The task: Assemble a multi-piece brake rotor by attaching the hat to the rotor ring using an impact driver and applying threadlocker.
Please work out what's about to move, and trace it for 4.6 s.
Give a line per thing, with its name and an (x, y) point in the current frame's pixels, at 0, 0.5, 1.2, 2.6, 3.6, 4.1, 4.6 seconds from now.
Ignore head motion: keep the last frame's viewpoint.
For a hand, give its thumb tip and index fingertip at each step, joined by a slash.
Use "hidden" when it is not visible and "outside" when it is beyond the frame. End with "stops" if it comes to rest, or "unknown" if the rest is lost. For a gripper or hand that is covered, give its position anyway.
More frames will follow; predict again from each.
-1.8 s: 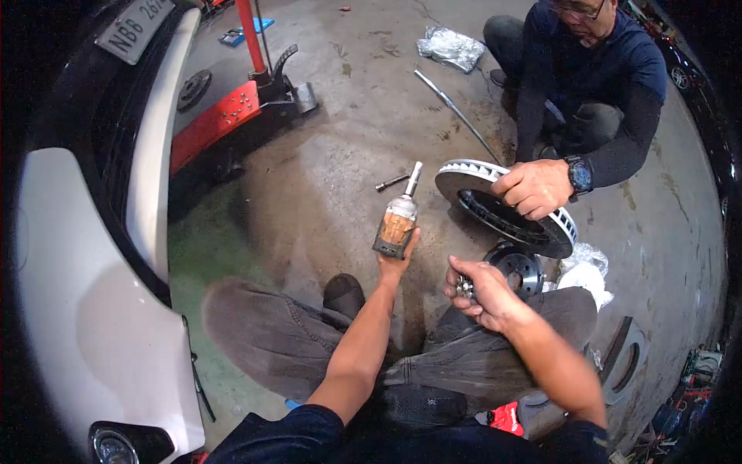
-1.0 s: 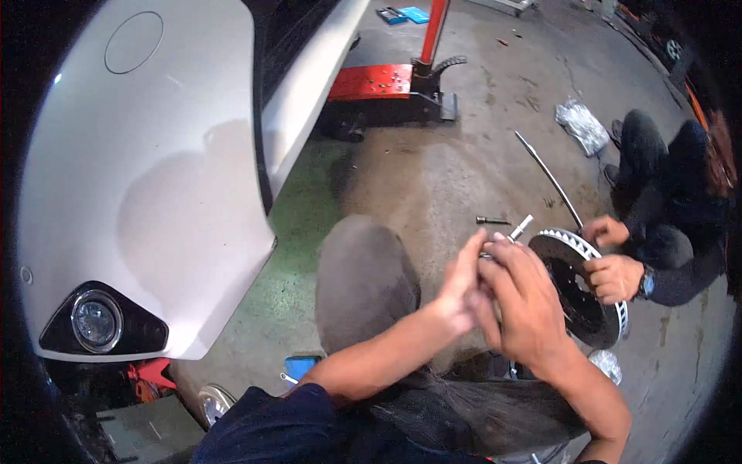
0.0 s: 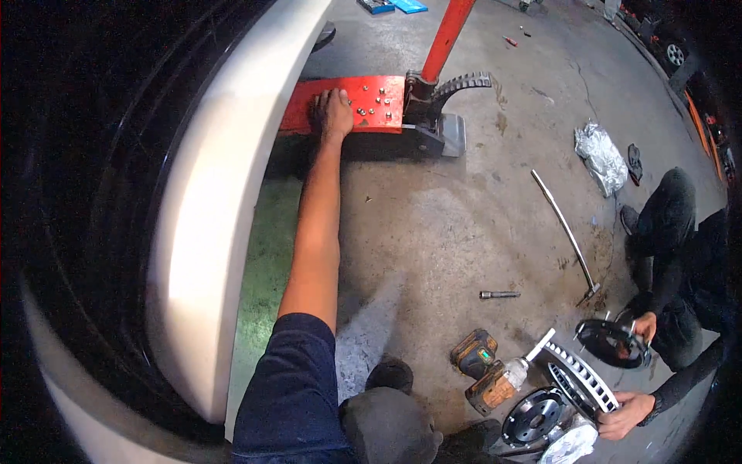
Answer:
handful of small metal nuts: (385, 175) (337, 107) stops
black rotor hat with bolts: (611, 343) (611, 343) (611, 343) (534, 265) (636, 456) (622, 462) hidden
black rotor hat with bolts: (537, 418) (537, 418) (537, 418) (537, 418) (534, 409) outside outside
left hand: (344, 89)/(336, 91) (340, 209)/(327, 202) (365, 201)/(359, 193) (488, 271)/(495, 225) (543, 416)/(645, 348) (534, 448)/(626, 385) unknown
right hand: outside outside outside outside (512, 410)/(524, 409) outside outside

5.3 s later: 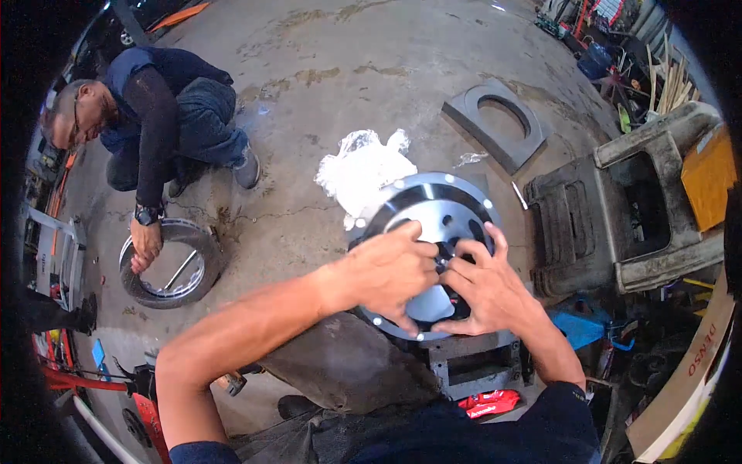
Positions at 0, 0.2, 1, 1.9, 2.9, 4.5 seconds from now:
black rotor hat with bolts: (431, 255) (452, 250) (431, 245) stops
silver rotor hat: (369, 176) (369, 176) (369, 176) (358, 219) (210, 239) (303, 220)
clear plastic wrap: (362, 166) (362, 166) (362, 166) (356, 184) (250, 210) (308, 202)
left hand: (411, 325)/(420, 275) (414, 287)/(430, 240) (222, 360)/(210, 346) (337, 236)/(315, 231) (170, 307)/(179, 275) (224, 272)/(238, 254)
right hand: (441, 323)/(451, 276) (441, 305)/(460, 266) (409, 222)/(426, 203) (336, 188)/(339, 188) (391, 267)/(391, 244) (276, 172)/(287, 174)

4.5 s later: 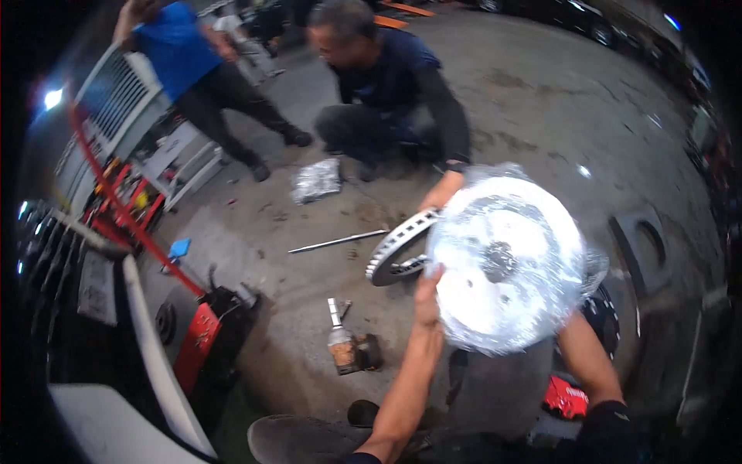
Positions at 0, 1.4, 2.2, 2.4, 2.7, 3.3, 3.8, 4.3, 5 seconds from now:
silver rotor hat: (504, 262) (562, 355) (447, 368) (441, 366) (455, 356) (495, 389) (487, 377) (528, 347) (522, 372)
clear plastic wrap: (507, 249) (553, 282) (509, 309) (514, 293) (523, 303) (565, 298) (554, 290) (550, 292) (563, 282)
left hand: (439, 266)/(456, 259) (513, 280)/(518, 287) (450, 290)/(460, 315) (443, 287)/(453, 313) (437, 280)/(451, 300) (429, 420)/(442, 408) (425, 412)/(431, 413) (483, 292)/(504, 305) (463, 307)/(504, 306)
right hand: (518, 213)/(519, 219) (498, 287)/(511, 278) (437, 357)/(447, 364) (435, 345)/(447, 348) (511, 321)/(519, 319) (577, 270)/(582, 263) (511, 334)/(527, 332) (574, 284)/(586, 280) (528, 343)/(537, 351)

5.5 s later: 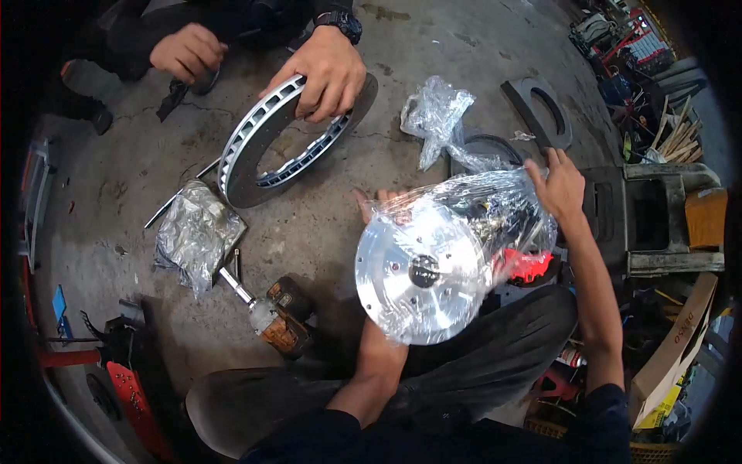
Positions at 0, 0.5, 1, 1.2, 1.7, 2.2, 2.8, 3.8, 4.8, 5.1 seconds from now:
silver rotor hat: (422, 271) (388, 269) (440, 181) (431, 166) (442, 245) (410, 239) (418, 221) (367, 230) (541, 200) (549, 207)
clear plastic wrap: (493, 197) (448, 181) (500, 185) (512, 151) (554, 149) (479, 148) (457, 118) (434, 176) (468, 86) (426, 110)
left hand: (340, 269)/(396, 257) (296, 194)/(367, 179) (403, 189)/(401, 178) (387, 181)/(383, 173) (395, 238)/(392, 229) (368, 235)/(368, 227) (369, 218)/(369, 210) (443, 241)/(450, 233) (481, 46)/(467, 40) (400, 151)/(392, 118)
right hand: (526, 165)/(542, 157) (409, 223)/(429, 206) (486, 136)/(505, 139) (521, 112)/(527, 119) (638, 114)/(638, 103) (467, 186)/(459, 167) (508, 145)/(506, 119) (475, 196)/(477, 141) (553, 187)/(581, 203) (539, 210)/(572, 218)

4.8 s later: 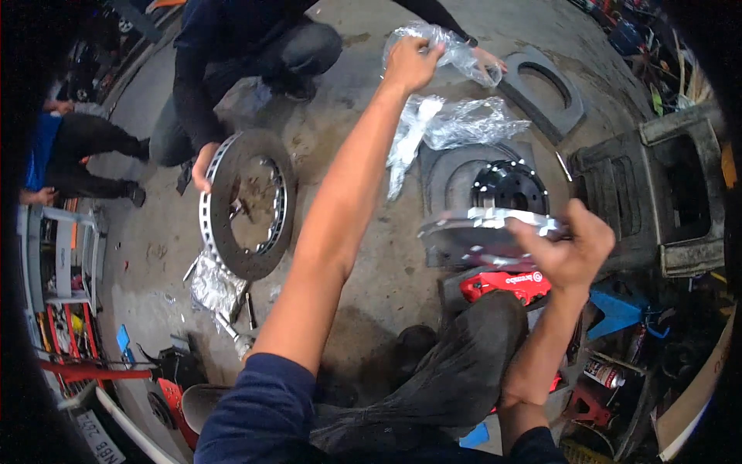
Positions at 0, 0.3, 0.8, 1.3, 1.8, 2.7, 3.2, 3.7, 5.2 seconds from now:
silver rotor hat: (493, 238) (497, 248) (484, 214) (238, 212) (156, 246) (278, 208) (274, 206) (273, 203) (302, 201)
clear plastic wrap: (446, 99) (440, 128) (467, 116) (429, 103) stops
vented brake rotor ring: (247, 204) (247, 204) (247, 204) (247, 204) (258, 206) (270, 205) (269, 201) (266, 200) (266, 209)
left hand: (439, 50)/(430, 48) (420, 177)/(409, 144) (448, 140)/(433, 134) (168, 306)/(273, 227) (143, 285)/(166, 249) (262, 189)/(290, 203) (255, 175)/(288, 198) (258, 173)/(286, 198) (310, 160)/(311, 168)
right hand: (510, 217)/(565, 232) (483, 253)/(548, 256) (524, 200)/(546, 205) (236, 269)/(295, 268) (236, 223)/(274, 199) (260, 193)/(300, 189) (260, 181)/(293, 176) (257, 180)/(290, 172) (263, 195)/(296, 176)

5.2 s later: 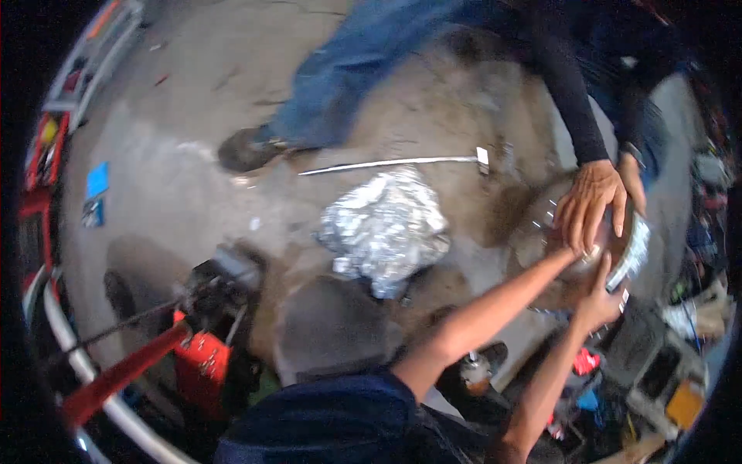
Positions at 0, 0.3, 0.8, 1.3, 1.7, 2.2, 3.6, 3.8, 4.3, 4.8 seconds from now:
silver rotor hat: (570, 238) (601, 256) (594, 251) (592, 269) (625, 289) (605, 254) (583, 287) (572, 308) (568, 306) (568, 302)
vented brake rotor ring: (576, 244) (604, 267) (599, 267) (604, 265) (624, 277) (608, 235) (608, 300) (595, 322) (581, 333) (575, 331)
small red threadlocker bottle: (161, 80) (161, 80) (161, 80) (161, 80) (246, 67) (271, 57) (620, 271) (618, 294) (621, 315) (613, 325)
left hand: (624, 249)/(598, 226) (624, 247)/(601, 235) (585, 227)/(567, 209) (227, 89)/(220, 95) (217, 74)/(214, 76) (284, 56)/(280, 61) (588, 245)/(586, 264) (590, 271)/(581, 288) (598, 269)/(578, 291) (606, 269)/(584, 288)
right hand: (623, 281)/(639, 291) (621, 277)/(660, 292) (621, 271)/(658, 279) (626, 275)/(656, 281) (640, 288)/(670, 281) (643, 275)/(677, 277) (593, 309)/(587, 315) (579, 329)/(572, 334) (577, 329)/(567, 330) (581, 318)/(568, 321)

